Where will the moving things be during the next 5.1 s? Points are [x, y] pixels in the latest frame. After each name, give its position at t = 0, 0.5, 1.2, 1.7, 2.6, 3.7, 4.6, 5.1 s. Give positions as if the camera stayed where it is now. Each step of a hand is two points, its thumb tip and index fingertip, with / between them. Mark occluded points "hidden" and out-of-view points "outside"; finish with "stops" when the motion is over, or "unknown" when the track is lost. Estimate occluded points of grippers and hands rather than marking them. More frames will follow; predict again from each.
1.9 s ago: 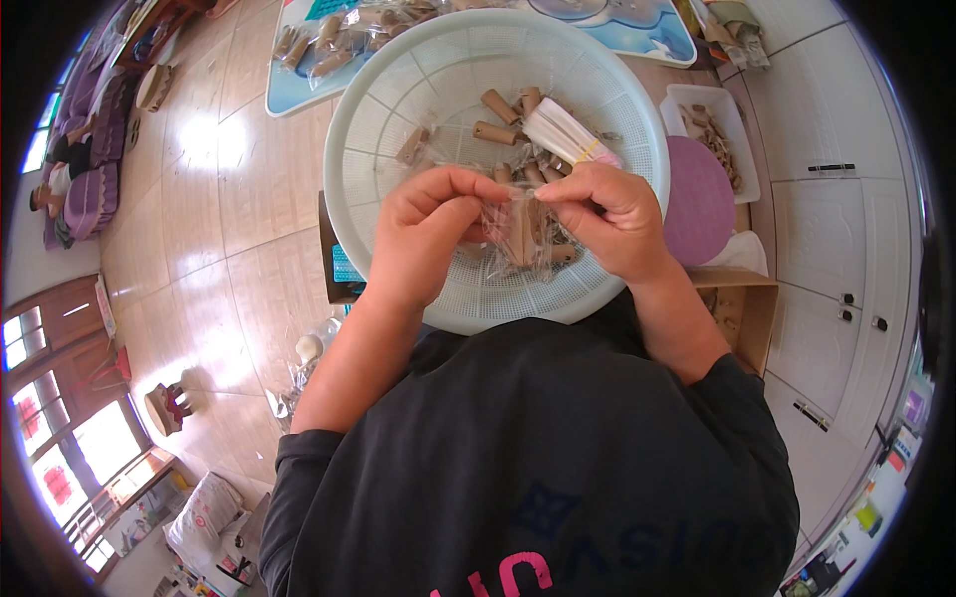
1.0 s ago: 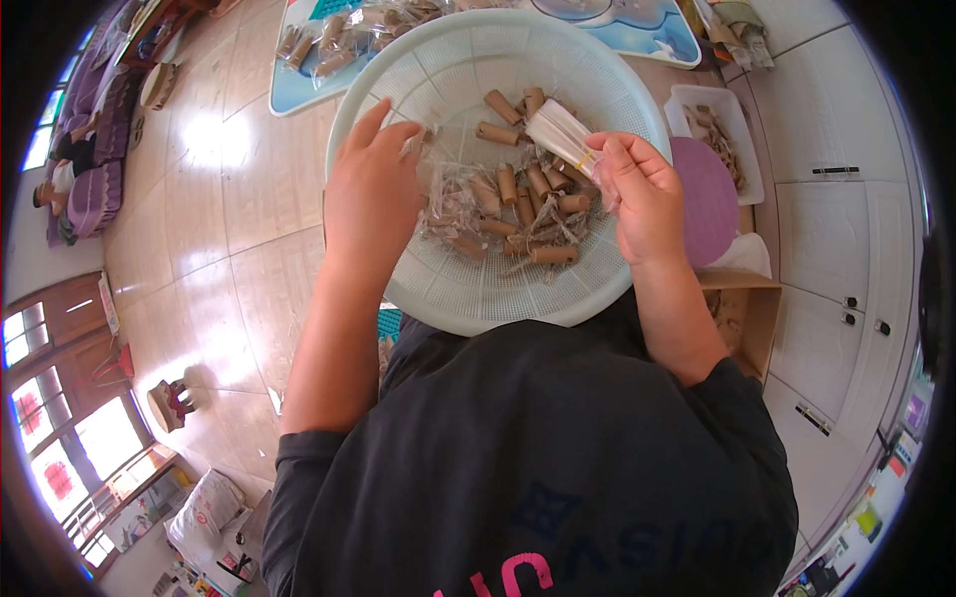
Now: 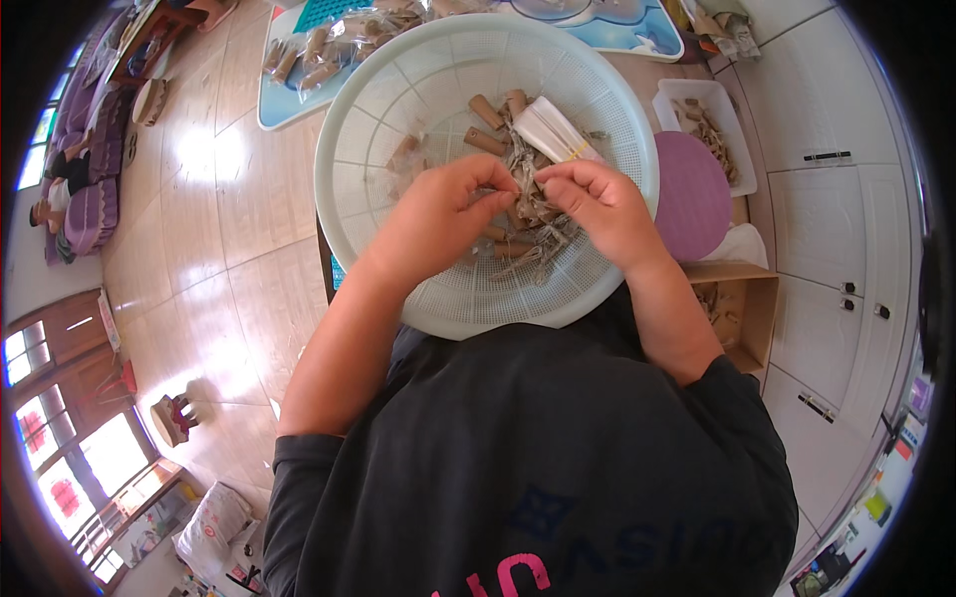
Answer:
brown cylinder with twine cord: hidden [507, 211] [512, 213] [503, 239] [470, 240] [472, 254] [474, 257] [479, 229]
left hand: [502, 202]/[503, 197] [494, 189]/[496, 189] [507, 204]/[510, 203] [511, 198]/[517, 199] [498, 190]/[500, 186] [504, 190]/[505, 199] [508, 199]/[514, 194] [486, 181]/[504, 179]
right hand: [552, 180]/[541, 180] [551, 204]/[553, 209] [568, 186]/[574, 204] [556, 196]/[536, 192] [602, 154]/[590, 172] [552, 204]/[554, 212] [559, 176]/[557, 183] [535, 241]/[539, 246]

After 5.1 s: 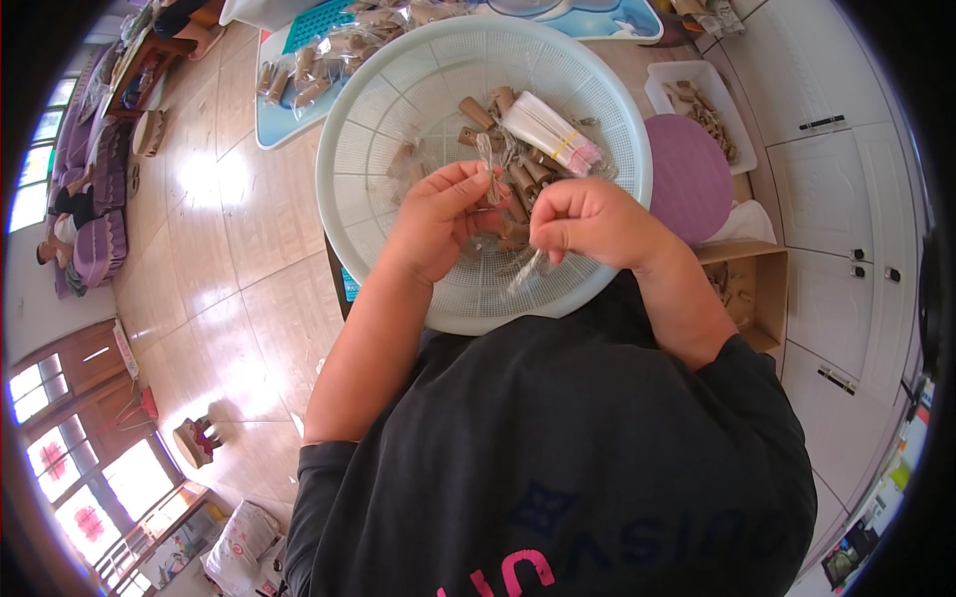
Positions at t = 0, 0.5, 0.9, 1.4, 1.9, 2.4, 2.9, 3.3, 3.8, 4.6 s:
brown cylinder with twine cord: [481, 224] [500, 214] [499, 215] [526, 198] [523, 190] [564, 141] [587, 125] [566, 146] [537, 183] [532, 171]
small clear plastic bag: hidden hidden hidden hidden hidden [531, 119] [484, 141] [469, 186] [492, 218] [486, 208]
left hand: [484, 177]/[502, 174] [499, 188]/[523, 168] [506, 188]/[500, 168] [541, 217]/[538, 188] [524, 183]/[520, 165] [537, 119]/[515, 103] [473, 121]/[464, 123] [487, 171]/[478, 146] [502, 198]/[506, 168] [489, 197]/[488, 182]
right hand: [536, 231]/[541, 236] [581, 156]/[581, 167] [575, 154]/[573, 172] [601, 135]/[598, 138] [551, 190]/[538, 170] [599, 136]/[583, 125] [612, 139]/[605, 120] [590, 155]/[592, 134] [571, 178]/[570, 159] [567, 168]/[558, 147]

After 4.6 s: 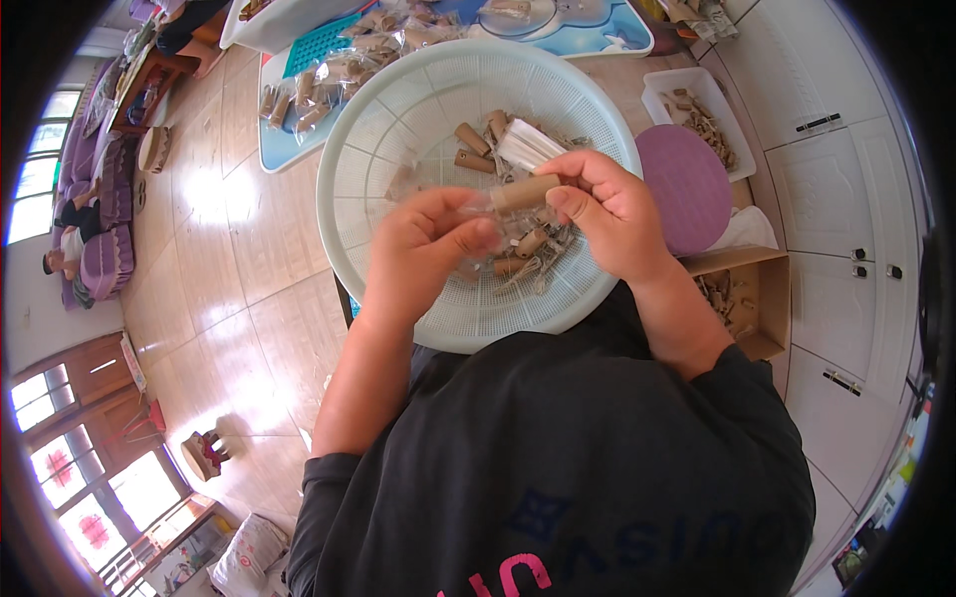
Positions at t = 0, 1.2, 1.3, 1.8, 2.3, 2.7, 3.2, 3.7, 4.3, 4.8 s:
brown cylinder with twine cord: [524, 193] [487, 242] [496, 244] [489, 234] [495, 244] [493, 249] [474, 238] [411, 209] stops
small clear plastic bag: [481, 230] [492, 234] [499, 236] [492, 233] [496, 240] [490, 240] [469, 239] [410, 206] stops
brown cylinder with twine cord: hidden hidden hidden hidden hidden hidden hidden hidden [501, 227] [507, 259]
left hand: [482, 221]/[482, 206] [483, 202]/[495, 193] [492, 205]/[501, 194] [488, 209]/[497, 198] [471, 210]/[475, 202] [459, 216]/[471, 214] [443, 207]/[428, 171] [547, 249]/[537, 225] [501, 213]/[495, 169] [507, 230]/[514, 210]
right hand: [556, 189]/[548, 169] [553, 180]/[547, 167] [541, 186]/[538, 168] [602, 117]/[590, 125] [525, 199]/[518, 197] [530, 190]/[520, 199] [532, 172]/[524, 182] [602, 136]/[586, 139] [563, 176]/[529, 192] [532, 216]/[520, 229]

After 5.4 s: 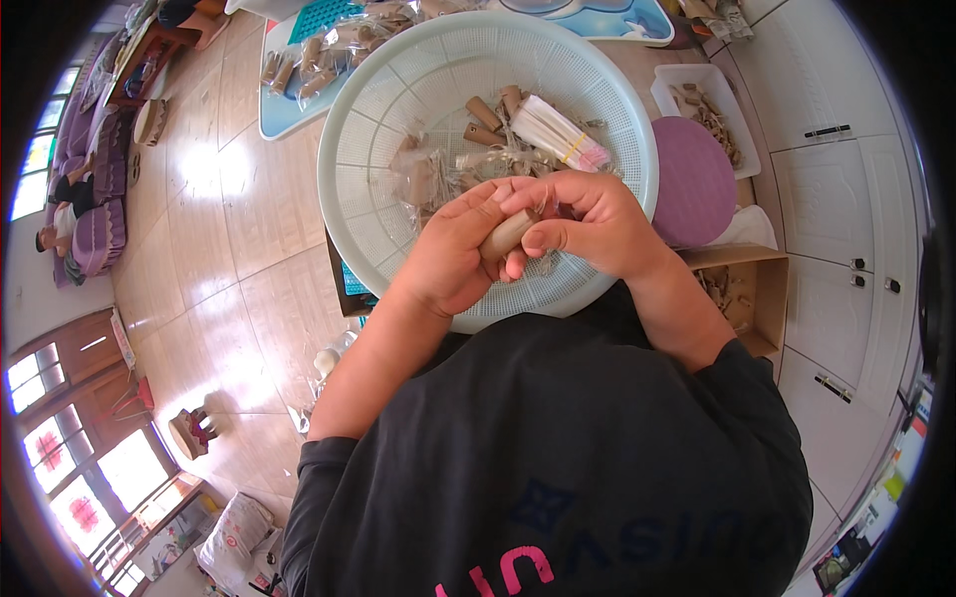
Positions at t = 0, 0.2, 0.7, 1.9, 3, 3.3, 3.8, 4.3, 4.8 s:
brown cylinder with twine cord: [508, 234] [523, 204] [511, 189] [531, 188] [579, 126] [549, 141] [532, 201] [507, 216] [508, 218]
small clear plastic bag: hidden hidden hidden hidden [487, 152] [482, 179] [495, 212] [503, 204] [511, 211]
left hand: [500, 186]/[539, 191] [508, 194]/[529, 193] [516, 202]/[511, 182] [516, 175]/[515, 170] [477, 149]/[468, 156] [479, 176]/[471, 181] [519, 215]/[520, 203] [496, 176]/[513, 172] [502, 183]/[512, 173]
right hand: [533, 231]/[515, 208] [542, 208]/[532, 191] [563, 163]/[553, 147] [553, 193]/[547, 173] [597, 143]/[603, 119] [568, 161]/[573, 135] [553, 202]/[537, 182] [534, 199]/[522, 186] [533, 177]/[534, 160]

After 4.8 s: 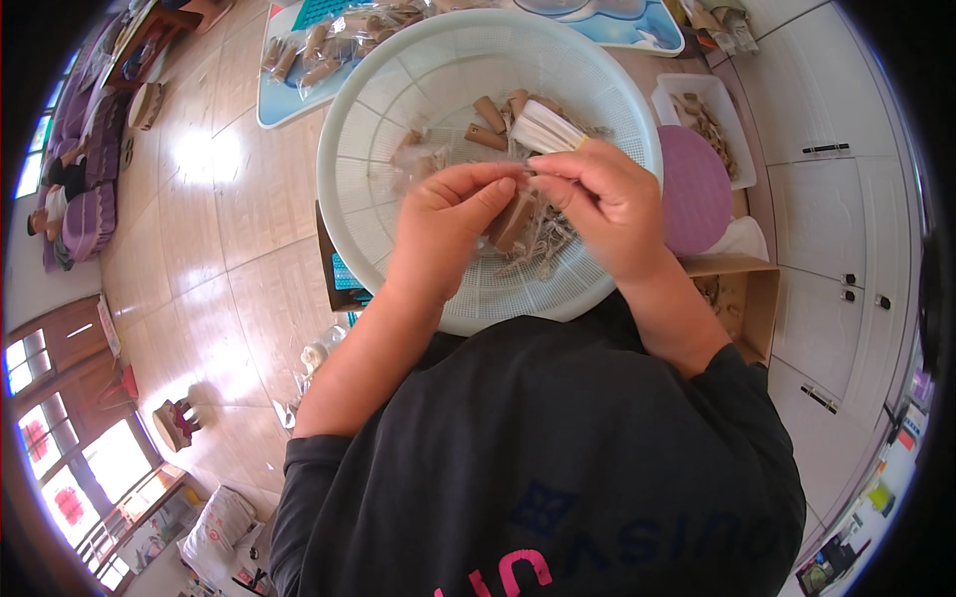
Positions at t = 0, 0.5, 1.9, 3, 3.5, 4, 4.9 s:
brown cylinder with twine cord: [511, 221] [534, 217] [502, 225] [425, 180] stops
small clear plastic bag: [515, 213] [537, 213] [510, 214] [428, 173] stops
brown cylinder with twine cord: hidden hidden hidden hidden [496, 205] [507, 207] [516, 204]
left hand: [509, 185]/[518, 175] [534, 195]/[543, 184] [472, 193]/[488, 191] [507, 229]/[511, 214] [507, 217]/[500, 187] [492, 180]/[510, 182] [521, 191]/[525, 192]
right hand: [542, 181]/[544, 164] [553, 153]/[553, 162] [541, 178]/[527, 184] [585, 154]/[572, 160] [565, 179]/[558, 187] [555, 185]/[542, 186] [538, 207]/[527, 183]

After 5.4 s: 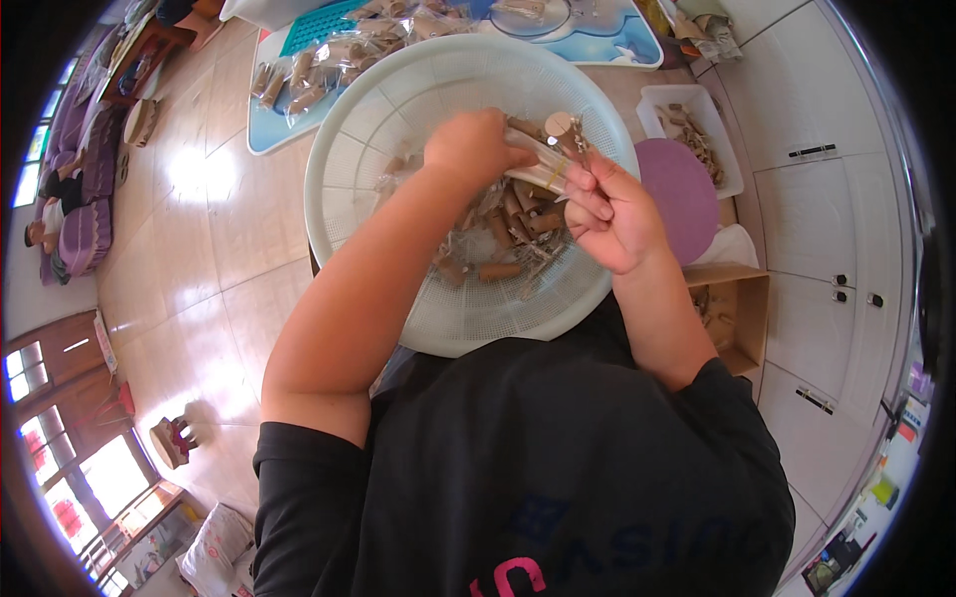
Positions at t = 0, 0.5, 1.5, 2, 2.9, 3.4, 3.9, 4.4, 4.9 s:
brown cylinder with twine cord: [562, 131] [553, 145] [506, 210] [492, 208] [494, 210] [497, 187] [500, 229] [494, 243] [491, 242]
small clear plastic bag: [521, 151] [472, 163] [475, 222] [495, 207] [511, 208] [512, 190] [502, 219] [495, 238] [494, 238]
left hand: [520, 147]/[496, 137] [467, 142]/[460, 141] [487, 216]/[493, 199] [506, 226]/[491, 185] [509, 227]/[492, 190] [473, 211]/[474, 186] [488, 222]/[491, 197] [477, 205]/[492, 204] [482, 209]/[494, 194]
right hand: [599, 153]/[577, 150] [583, 157]/[554, 159] [538, 212]/[529, 188] [528, 205]/[524, 191] [545, 204]/[530, 191] [566, 181]/[568, 150] [530, 216]/[524, 203] [513, 236]/[511, 206] [508, 206]/[510, 192]

